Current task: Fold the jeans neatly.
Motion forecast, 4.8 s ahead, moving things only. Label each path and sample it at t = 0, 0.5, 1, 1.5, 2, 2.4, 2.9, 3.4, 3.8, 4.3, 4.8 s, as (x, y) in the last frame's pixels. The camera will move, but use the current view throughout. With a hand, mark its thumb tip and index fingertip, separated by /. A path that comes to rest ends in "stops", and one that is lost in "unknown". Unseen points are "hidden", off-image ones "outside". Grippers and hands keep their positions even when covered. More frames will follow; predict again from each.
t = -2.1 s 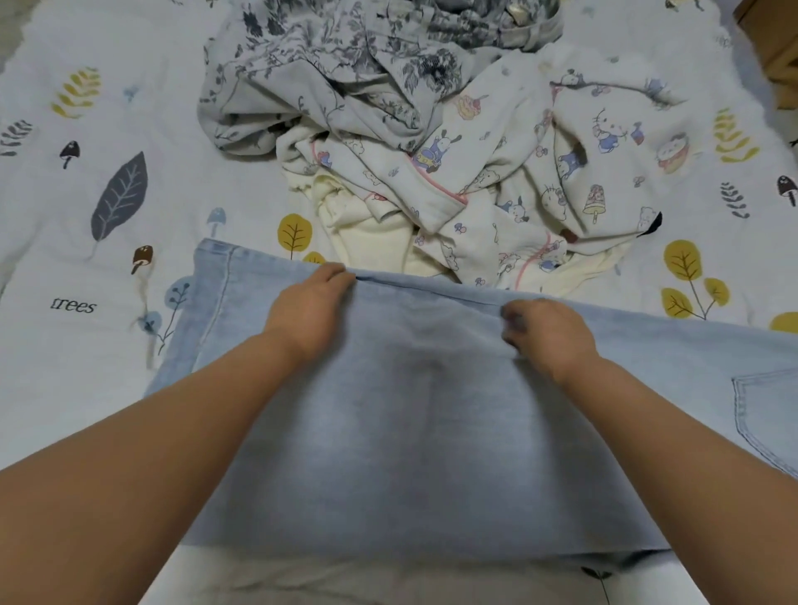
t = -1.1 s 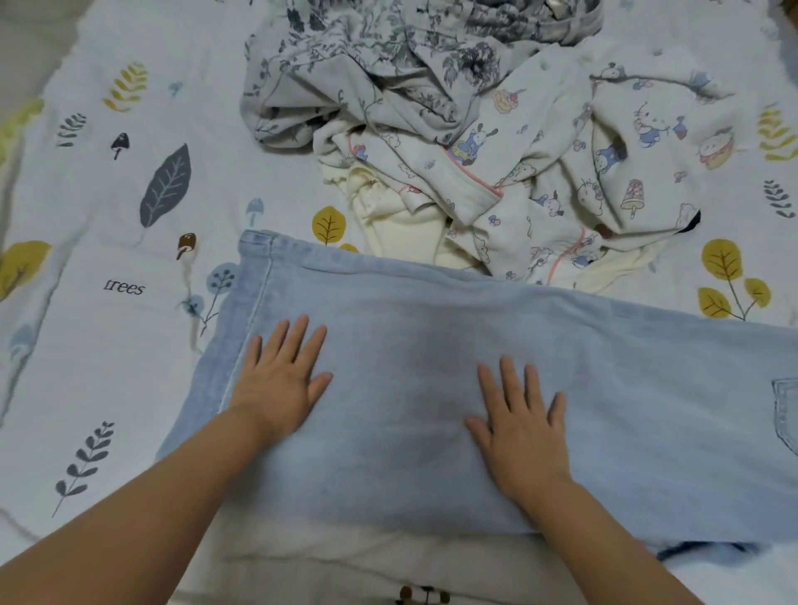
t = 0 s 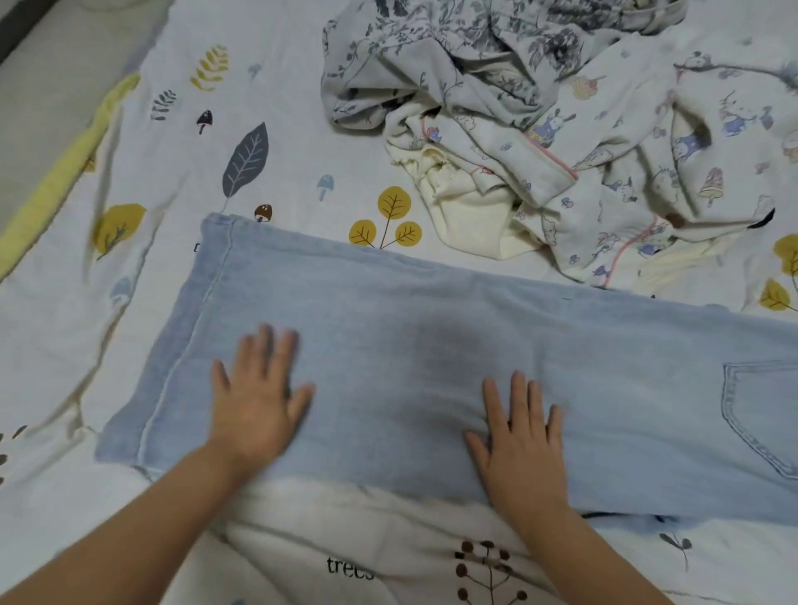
light blue jeans: (468, 387) (466, 387) (459, 381) (516, 391) (656, 404) (657, 403) (665, 404) (649, 404) (640, 408) (627, 407) (648, 394)
left hand: (317, 380)/(273, 339) (308, 349)/(290, 307) (202, 349)/(169, 344) (305, 286)/(319, 260) (614, 362)/(607, 344) (483, 348)/(493, 332) (442, 337)/(447, 357) (448, 302)/(437, 324) (459, 378)/(431, 366) (459, 274)/(439, 287) (481, 235)/(489, 237)
right hand: (473, 411)/(492, 400) (441, 329)/(455, 284) (470, 357)/(480, 315) (519, 362)/(537, 319) (681, 346)/(649, 354) (645, 383)/(666, 391) (532, 439)/(538, 392) (470, 482)/(433, 455) (531, 415)/(545, 378) (661, 352)/(689, 342) (525, 389)/(538, 340)

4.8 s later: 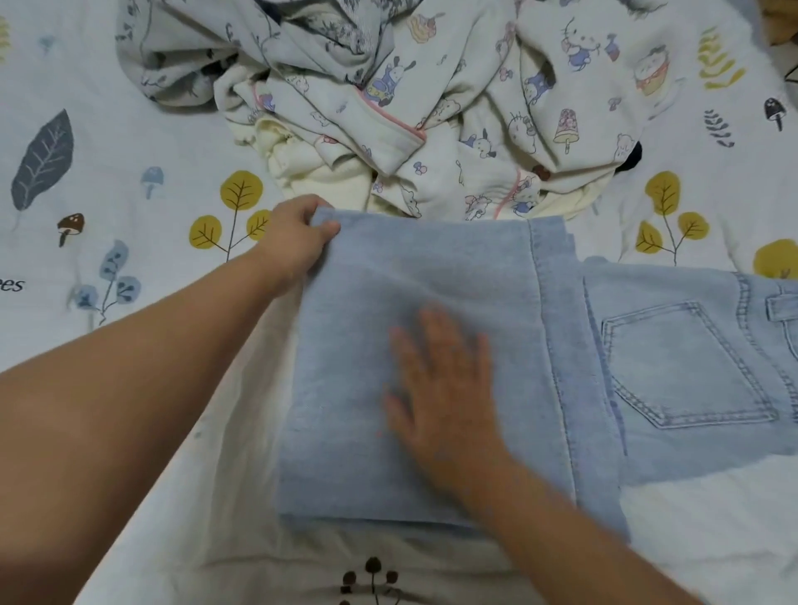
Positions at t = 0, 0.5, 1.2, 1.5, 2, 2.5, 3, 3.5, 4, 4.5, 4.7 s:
light blue jeans: (524, 368) (521, 368) (524, 373) (532, 378) (689, 450) (486, 391) (473, 380) (459, 383) (452, 387) (17, 449) outside
left hand: (335, 216)/(341, 217) (364, 433)/(351, 381) (466, 428)/(445, 401) (475, 425)/(452, 394) (432, 303)/(452, 307) (412, 317)/(374, 290) (442, 353)/(418, 290) (375, 331)/(302, 308) (344, 340)/(309, 322) (27, 382)/outside outside
right hand: (396, 387)/(407, 328) (404, 419)/(416, 364) (737, 394)/(760, 385) (758, 379)/(785, 403) (620, 347)/(682, 330) (521, 369)/(516, 336) (517, 356)/(545, 300) (542, 340)/(579, 323) (538, 316)/(568, 302) (225, 284)/(255, 251) (24, 300)/(56, 266)

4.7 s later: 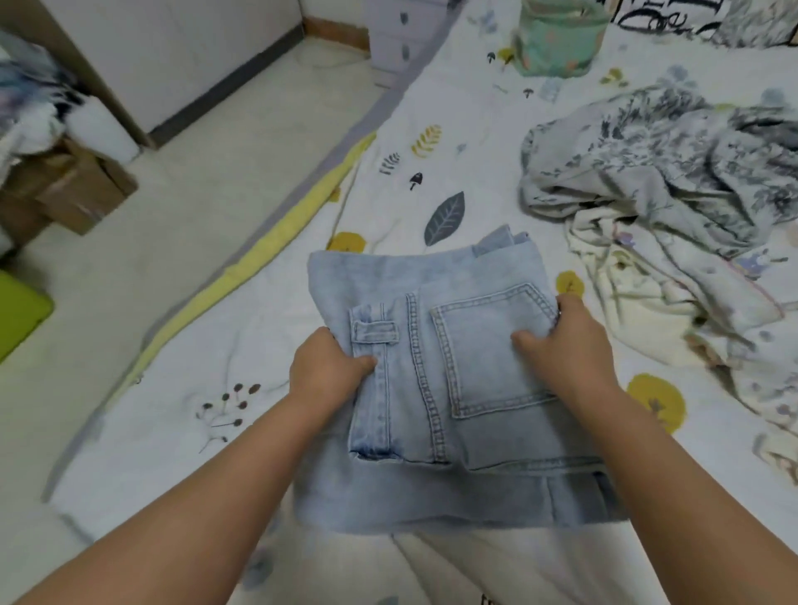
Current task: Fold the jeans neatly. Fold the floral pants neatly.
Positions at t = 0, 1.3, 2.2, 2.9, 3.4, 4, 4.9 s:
light blue jeans: (446, 387) (261, 333) (345, 269) stops
gray floral pants: (667, 162) (667, 162) (667, 162) (704, 148) (684, 176) outside hidden
left hand: (373, 353)/(347, 346) (255, 354)/(245, 319) (435, 306)/(433, 294) (644, 207)/(657, 165) (613, 238)/(616, 230) outside unknown
right hand: (519, 330)/(543, 319) (292, 339)/(319, 297) (505, 326)/(509, 322) (704, 220)/(757, 155) (749, 240)/(725, 224) outside unknown

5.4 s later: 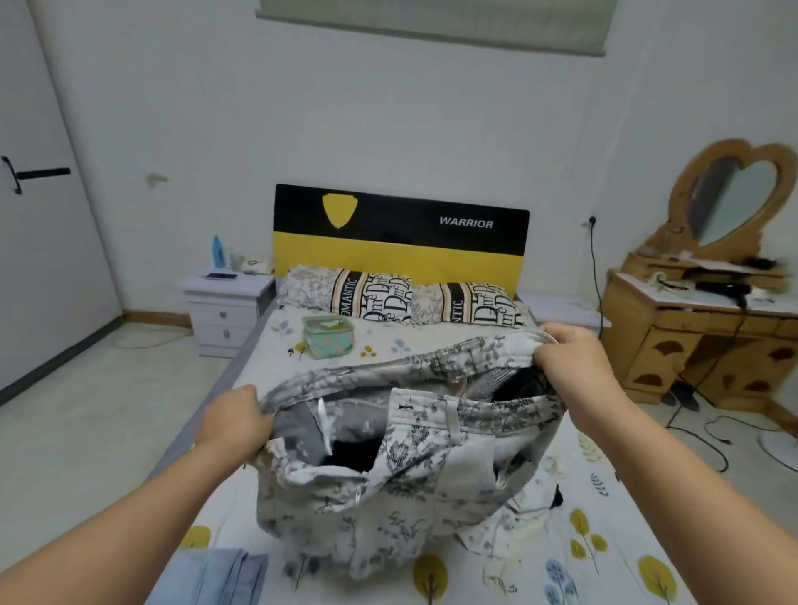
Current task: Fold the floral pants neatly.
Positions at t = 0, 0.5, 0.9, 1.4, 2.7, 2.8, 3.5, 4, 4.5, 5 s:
gray floral pants: (399, 455) (398, 492) (398, 513) (402, 524) (595, 582) outside outside outside outside outside
left hand: (262, 412)/(257, 416) (300, 405)/(274, 410) (259, 365)/(259, 378) (304, 393)/(301, 400) (517, 324)/(502, 347) (540, 372)/(526, 389) (691, 484)/(680, 493) (642, 551)/(640, 549) outside outside
right hand: (547, 366)/(526, 361) (589, 398)/(558, 390) (604, 463)/(578, 459) (611, 493)/(607, 492) outside outside outside outside outside outside

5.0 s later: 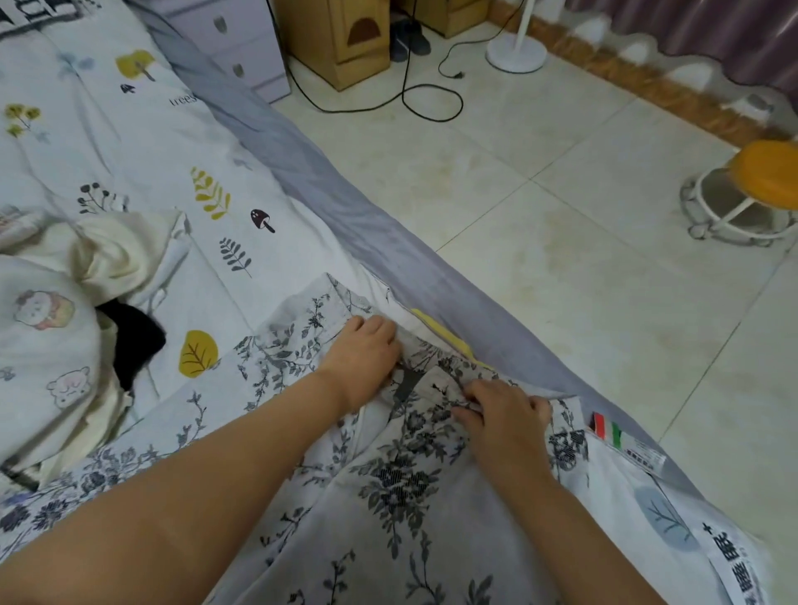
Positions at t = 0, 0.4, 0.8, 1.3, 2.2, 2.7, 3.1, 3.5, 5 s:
gray floral pants: (393, 486) (394, 486) (370, 479) (317, 537) outside outside outside outside outside
left hand: (386, 360)/(397, 344) (415, 336)/(395, 355) (371, 371)/(364, 364) (371, 421)/(358, 374) outside outside outside unknown
right hand: (453, 392)/(458, 383) (449, 381)/(457, 376) (436, 336)/(439, 343) (394, 406)/(408, 354) outside outside outside outside outside

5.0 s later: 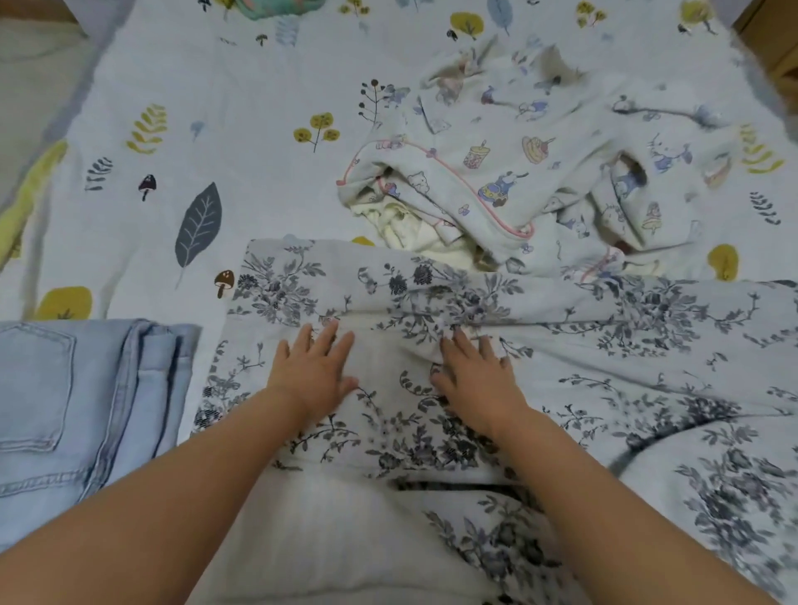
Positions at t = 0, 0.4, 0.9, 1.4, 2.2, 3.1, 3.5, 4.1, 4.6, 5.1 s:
gray floral pants: (561, 387) (605, 415) (762, 516) outside (604, 506) (570, 515) (546, 537) (626, 520) (681, 523) (772, 462)
left hand: (355, 374)/(347, 329) (398, 428)/(405, 413) (532, 582)/(486, 488) unknown
right hand: (435, 367)/(442, 334) (436, 505)/(451, 446) (594, 573)/outside outside outside outside/(496, 546) outside outside outside outside

